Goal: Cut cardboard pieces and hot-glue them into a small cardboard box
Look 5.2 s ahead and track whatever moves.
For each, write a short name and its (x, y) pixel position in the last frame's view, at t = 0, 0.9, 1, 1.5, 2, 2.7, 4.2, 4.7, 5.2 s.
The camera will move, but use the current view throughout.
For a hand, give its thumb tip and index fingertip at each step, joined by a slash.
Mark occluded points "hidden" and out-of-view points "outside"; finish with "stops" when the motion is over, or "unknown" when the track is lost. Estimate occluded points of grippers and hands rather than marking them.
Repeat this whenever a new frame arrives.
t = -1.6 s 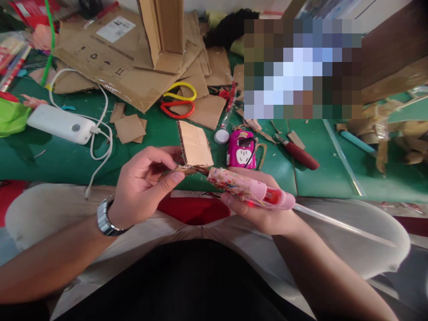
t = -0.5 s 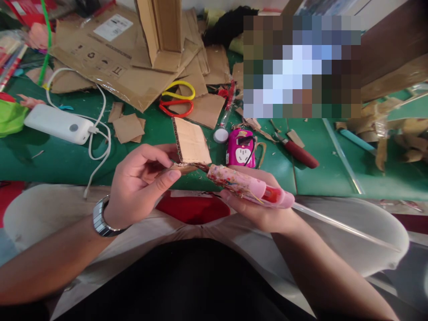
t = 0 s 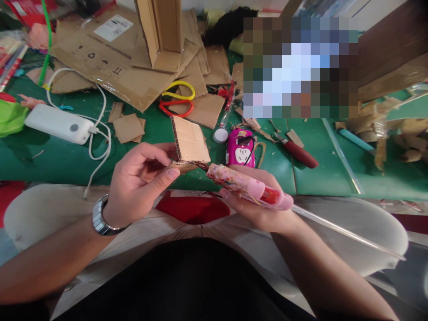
small partly built cardboard box: (190, 149) (186, 146) (186, 146) (184, 146) (182, 146) (182, 149) (181, 148) stops
left hand: (181, 172)/(170, 167) (178, 169)/(165, 163) (178, 168)/(164, 163) (176, 168)/(164, 161) (172, 164)/(159, 157) (170, 160)/(157, 153) (169, 160)/(156, 153) (168, 159)/(155, 152) (165, 157)/(152, 150)
right hand: (219, 188)/(218, 191) (222, 185)/(214, 186) (223, 185)/(217, 189) (222, 184)/(218, 188) (221, 182)/(226, 190) (222, 183)/(236, 194) stops

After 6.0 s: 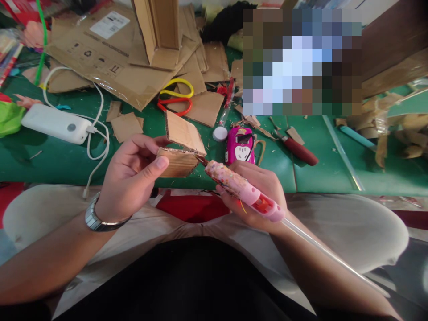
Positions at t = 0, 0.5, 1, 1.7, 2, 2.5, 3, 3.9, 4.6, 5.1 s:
pink hot glue gun: (242, 188) (257, 181) (262, 171) (247, 173) (246, 176) (245, 175) (243, 175) (240, 172) stops
small partly built cardboard box: (182, 148) (183, 149) (193, 162) (203, 188) (203, 196) (198, 184) (200, 199) (199, 201) (199, 197) (198, 196)
left hand: (168, 159)/(156, 153) (170, 160)/(157, 153) (182, 169)/(172, 163) (194, 184)/(188, 177) (200, 187)/(193, 182) (196, 180)/(190, 176) (201, 190)/(195, 183) (203, 192)/(194, 187) (200, 189)/(192, 182) (199, 190)/(180, 182)
right hand: (221, 189)/(226, 192) (225, 184)/(227, 189) (232, 181)/(224, 162) (218, 180)/(212, 175) (215, 182)/(209, 175) unknown

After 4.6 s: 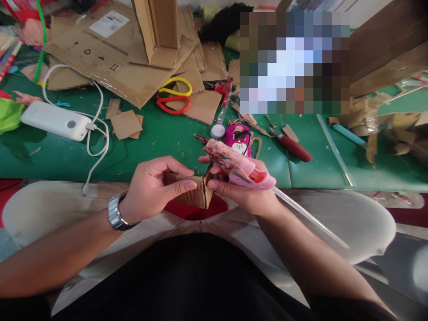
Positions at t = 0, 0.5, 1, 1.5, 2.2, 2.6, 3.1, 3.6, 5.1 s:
pink hot glue gun: (238, 164) (237, 164) (238, 161) (247, 158) (236, 167) (235, 167) (233, 164) (234, 163) (230, 163)
left hand: (199, 183)/(191, 176) (198, 184)/(179, 176) (197, 183)/(176, 176) (199, 182)/(174, 176) (201, 188)/(177, 179) (202, 188)/(184, 182) stops
right hand: (203, 185)/(208, 172) (202, 185)/(209, 170) (206, 180)/(220, 180) (221, 175)/(219, 172) (204, 191)/(208, 178) (202, 193)/(205, 176) (201, 189)/(210, 181) (200, 188)/(213, 181) (200, 185)/(214, 182)

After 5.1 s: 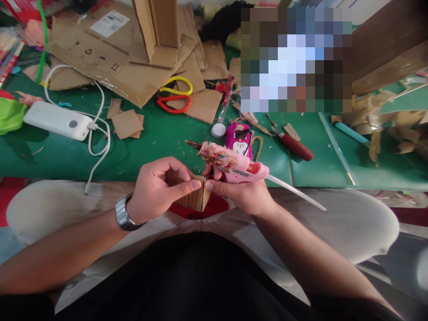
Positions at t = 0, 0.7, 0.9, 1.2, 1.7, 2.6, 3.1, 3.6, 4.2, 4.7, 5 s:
pink hot glue gun: (231, 161) (231, 161) (229, 161) (230, 160) (232, 161) (267, 150) (253, 158) (267, 152) (262, 153) (251, 154) (253, 152)
small partly built cardboard box: (196, 194) (196, 194) (196, 194) (196, 194) (193, 191) (204, 152) (195, 160) (188, 158) (172, 154) (177, 159) (195, 175)
right hand: (201, 184)/(215, 181) (199, 183)/(213, 179) (198, 182)/(212, 180) (199, 183)/(212, 179) (200, 185)/(213, 180) (218, 163)/(239, 167) (209, 171)/(228, 175) (219, 166)/(236, 167) (225, 169)/(232, 167) (216, 169)/(226, 169) (213, 167)/(229, 165)

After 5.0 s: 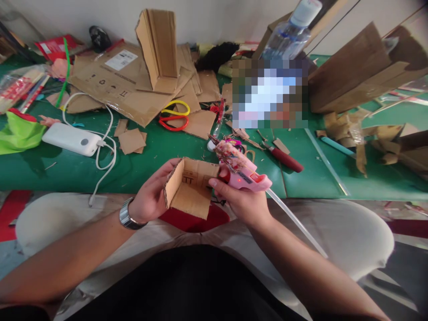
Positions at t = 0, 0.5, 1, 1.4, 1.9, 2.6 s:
pink hot glue gun: (241, 166) (256, 157) (251, 162) (249, 157) (264, 144) (205, 76)
small partly built cardboard box: (191, 186) (205, 176) (181, 162) (182, 161) (171, 147) (179, 159)
left hand: (172, 172)/(188, 162) (183, 197)/(190, 159) (143, 147)/(174, 148) (146, 149)/(172, 143) (153, 152)/(157, 141) (176, 176)/(168, 147)
right hand: (206, 179)/(221, 178) (220, 167)/(233, 169) (221, 169)/(228, 169) (227, 164)/(225, 164) (236, 151)/(233, 154) (190, 96)/(191, 92)

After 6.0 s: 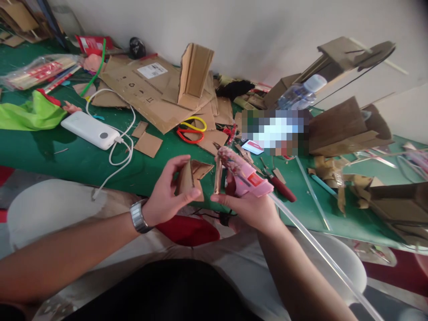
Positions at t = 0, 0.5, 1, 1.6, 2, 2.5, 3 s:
pink hot glue gun: (243, 172) (235, 176) (237, 172) (236, 174) (233, 173) (232, 175) (229, 176)
small partly built cardboard box: (193, 179) (197, 177) (204, 184) (205, 192) stops
small cardboard square: (218, 177) (216, 182) (219, 180) (222, 185) (222, 184) (221, 185) (217, 184)
left hand: (200, 190)/(190, 158) (196, 185)/(197, 159) (204, 195)/(205, 166) (202, 196)/(202, 171) (202, 197)/(201, 174) stops
right hand: (207, 194)/(216, 154) (205, 196)/(212, 164) (207, 192)/(212, 161) (210, 197)/(210, 160) (209, 195)/(206, 161) (208, 194)/(205, 161) (204, 195)/(208, 159)

